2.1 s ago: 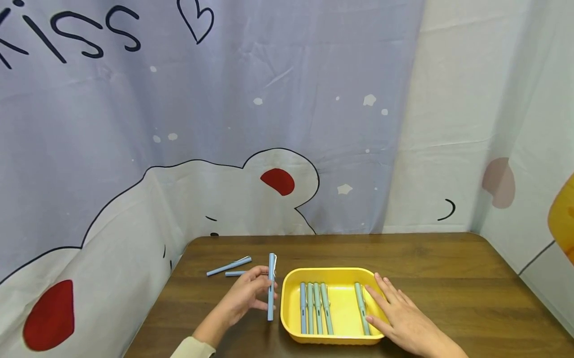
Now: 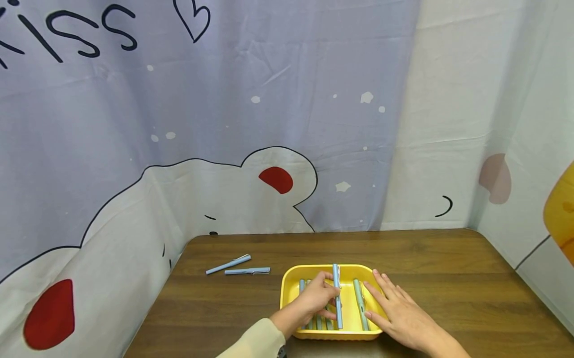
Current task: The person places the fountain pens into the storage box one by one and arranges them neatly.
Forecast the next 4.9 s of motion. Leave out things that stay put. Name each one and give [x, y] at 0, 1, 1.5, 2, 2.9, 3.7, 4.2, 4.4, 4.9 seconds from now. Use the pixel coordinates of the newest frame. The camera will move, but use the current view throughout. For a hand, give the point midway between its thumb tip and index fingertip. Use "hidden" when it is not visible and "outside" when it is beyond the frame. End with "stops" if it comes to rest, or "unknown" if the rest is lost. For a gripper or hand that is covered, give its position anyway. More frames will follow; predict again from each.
light blue fountain pen: [338, 296] [347, 301] [350, 303] stops
left hand: [335, 283] [345, 292] [348, 296] [351, 298] [349, 294] [340, 285] [323, 277] [311, 275] [282, 268]

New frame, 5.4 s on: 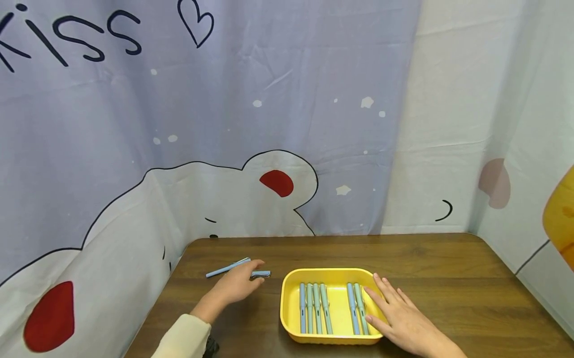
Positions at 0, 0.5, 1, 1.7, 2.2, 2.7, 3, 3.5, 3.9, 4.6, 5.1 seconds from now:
light blue fountain pen: [250, 273] [250, 273] [250, 273] [248, 274] [248, 278] [249, 281] [251, 279] [253, 283] [256, 282] [260, 279] [265, 281]
left hand: [263, 269] [254, 270] [254, 271] [252, 273] [248, 276] [248, 280] [251, 278] [255, 280] [258, 275] [262, 272] [267, 273]

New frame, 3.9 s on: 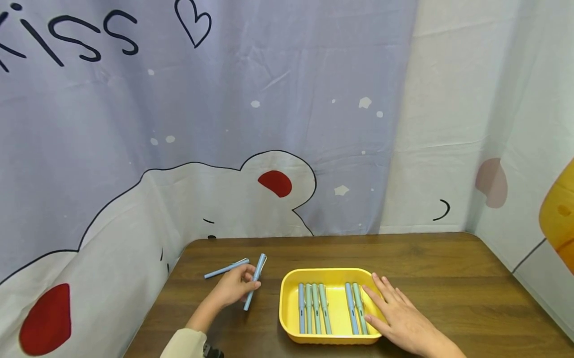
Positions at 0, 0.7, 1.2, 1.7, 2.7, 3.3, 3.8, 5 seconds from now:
light blue fountain pen: [255, 282] [259, 280] [264, 281] [272, 284] [298, 287] [308, 291] [316, 296] [334, 303]
left hand: [257, 276] [261, 273] [266, 273] [274, 276] [299, 278] [310, 282] [317, 288] [334, 298]

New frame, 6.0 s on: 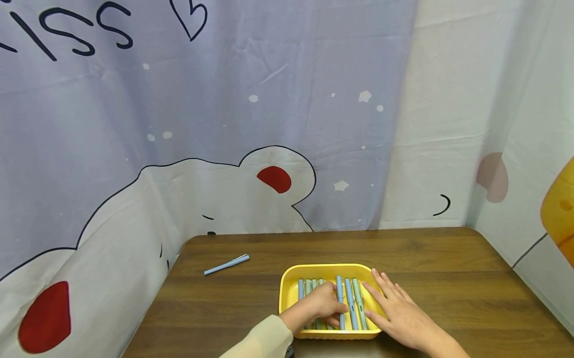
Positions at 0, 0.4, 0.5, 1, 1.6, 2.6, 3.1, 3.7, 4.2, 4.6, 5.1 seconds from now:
left hand: [340, 298] [343, 300] [343, 301] [343, 304] [343, 303] [339, 298] [331, 290] [309, 279] [289, 269] [270, 263] [247, 259]

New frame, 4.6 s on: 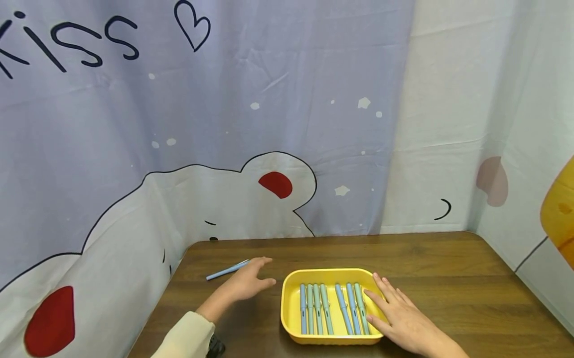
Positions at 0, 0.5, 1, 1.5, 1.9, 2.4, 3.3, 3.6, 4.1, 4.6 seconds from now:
light blue fountain pen: [229, 270] [229, 270] [229, 270] [229, 270] [229, 269] [230, 270] [232, 272] [232, 275] [235, 274] [248, 274]
left hand: [272, 268] [249, 263] [238, 260] [233, 261] [230, 264] [231, 267] [231, 271] [231, 272] [236, 271] [252, 271]

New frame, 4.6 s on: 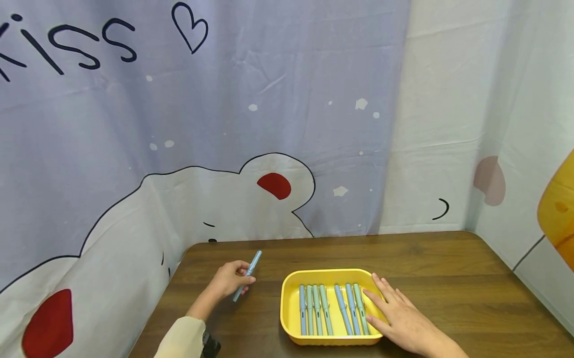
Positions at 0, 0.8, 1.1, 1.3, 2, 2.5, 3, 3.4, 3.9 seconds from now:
light blue fountain pen: [248, 275] [273, 285] [279, 287] [282, 288] [305, 291] [314, 295] [324, 301] [328, 304] [330, 307]
left hand: [251, 273] [279, 278] [285, 281] [288, 281] [306, 288] [315, 290] [324, 295] [328, 300] [329, 303]

